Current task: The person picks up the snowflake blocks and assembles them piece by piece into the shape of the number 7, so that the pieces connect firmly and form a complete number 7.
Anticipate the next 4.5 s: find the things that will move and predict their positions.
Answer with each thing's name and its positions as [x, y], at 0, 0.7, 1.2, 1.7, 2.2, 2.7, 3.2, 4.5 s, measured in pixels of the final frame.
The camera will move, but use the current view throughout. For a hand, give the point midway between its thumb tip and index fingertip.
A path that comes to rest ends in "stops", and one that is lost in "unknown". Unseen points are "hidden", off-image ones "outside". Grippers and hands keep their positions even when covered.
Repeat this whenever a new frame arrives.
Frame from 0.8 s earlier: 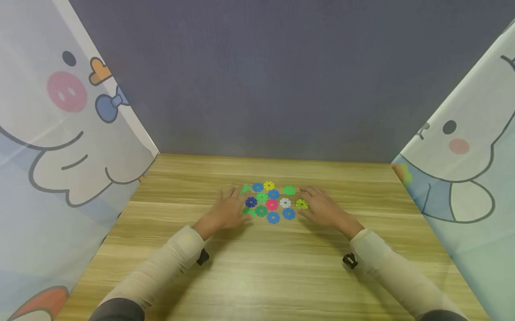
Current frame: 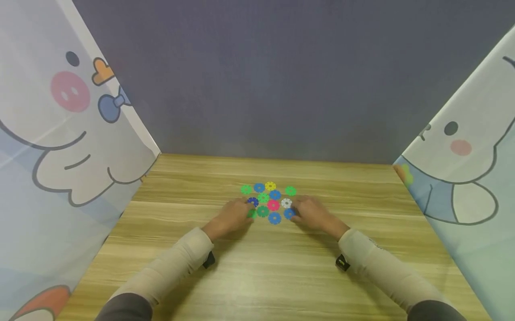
green snowflake block: [253, 213] [253, 214] [252, 212] [257, 209] [264, 206] [266, 205] [266, 206] [271, 203]
blue snowflake block: [290, 214] [290, 212] [289, 211] [289, 207] [286, 202] [282, 202] stops
left hand: [252, 218] [252, 218] [254, 217] [258, 212] [263, 208] [265, 208] [266, 207] [272, 204]
right hand: [293, 219] [292, 217] [289, 214] [291, 209] [288, 206] [283, 206] stops

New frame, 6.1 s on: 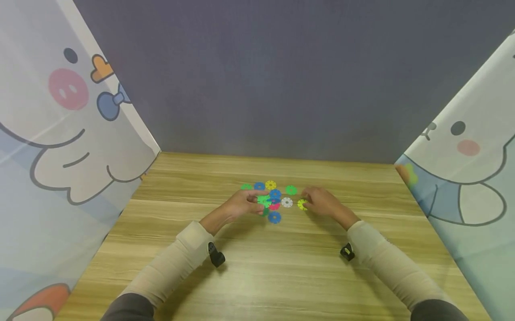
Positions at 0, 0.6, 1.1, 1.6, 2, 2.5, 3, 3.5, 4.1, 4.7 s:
yellow-green snowflake block: [303, 204] [304, 203] [305, 203] [304, 203] [302, 202] [294, 203] [292, 204] [289, 204] stops
right hand: [304, 203] [305, 206] [307, 206] [308, 203] [306, 201] [297, 202] [293, 204] [291, 204] stops

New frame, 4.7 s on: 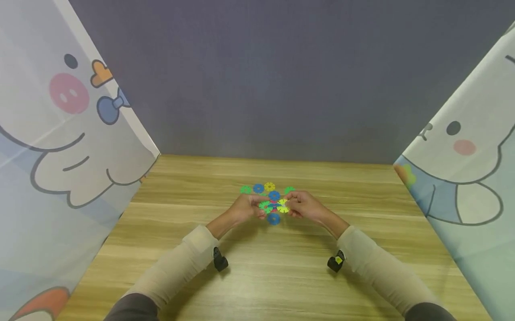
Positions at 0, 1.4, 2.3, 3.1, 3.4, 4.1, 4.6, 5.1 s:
blue snowflake block: [274, 206] [270, 206] [260, 204] [255, 206] stops
yellow-green snowflake block: [283, 206] [278, 207] [268, 206] [264, 207] stops
blue snowflake block: [274, 219] [274, 219] [274, 219] [274, 219] [273, 219] [275, 217] [276, 213] [277, 205]
left hand: [266, 209] [278, 212] [267, 211] [262, 211] stops
right hand: [285, 206] [281, 211] [281, 212] [275, 221] [275, 222] [276, 223] [277, 218] [277, 210]

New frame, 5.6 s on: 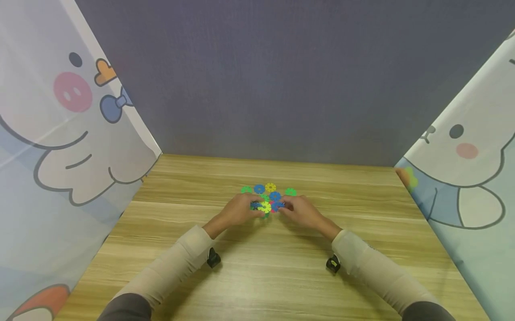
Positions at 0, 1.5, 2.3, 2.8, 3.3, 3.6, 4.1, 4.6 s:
right hand: [278, 213] [274, 214] [278, 206] [284, 201] [286, 205] stops

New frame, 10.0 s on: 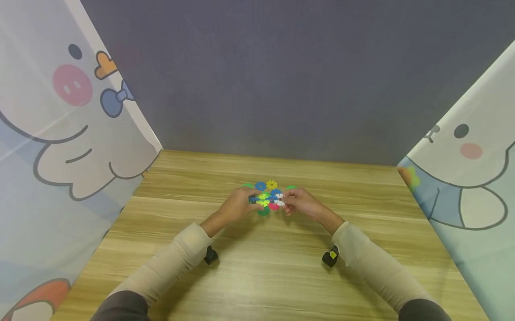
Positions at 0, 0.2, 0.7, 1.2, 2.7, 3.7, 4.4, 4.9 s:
green snowflake block: hidden [253, 202] [253, 218] [257, 230] [256, 238] [259, 238] [260, 239] [263, 238]
blue snowflake block: [254, 199] [255, 200] [261, 212] [262, 222] [259, 228] [261, 229] stops
yellow-green snowflake block: [264, 200] [264, 201] [268, 207] [267, 215] [260, 218] [263, 220] stops
blue snowflake block: [272, 199] [272, 200] [274, 202] [273, 207] [263, 209] stops
white snowflake block: [279, 200] [280, 200] [282, 198] [278, 201] [265, 203] stops
right hand: [281, 202] [282, 201] [283, 198] [279, 201] [293, 188] [293, 190] [292, 190] [287, 200]

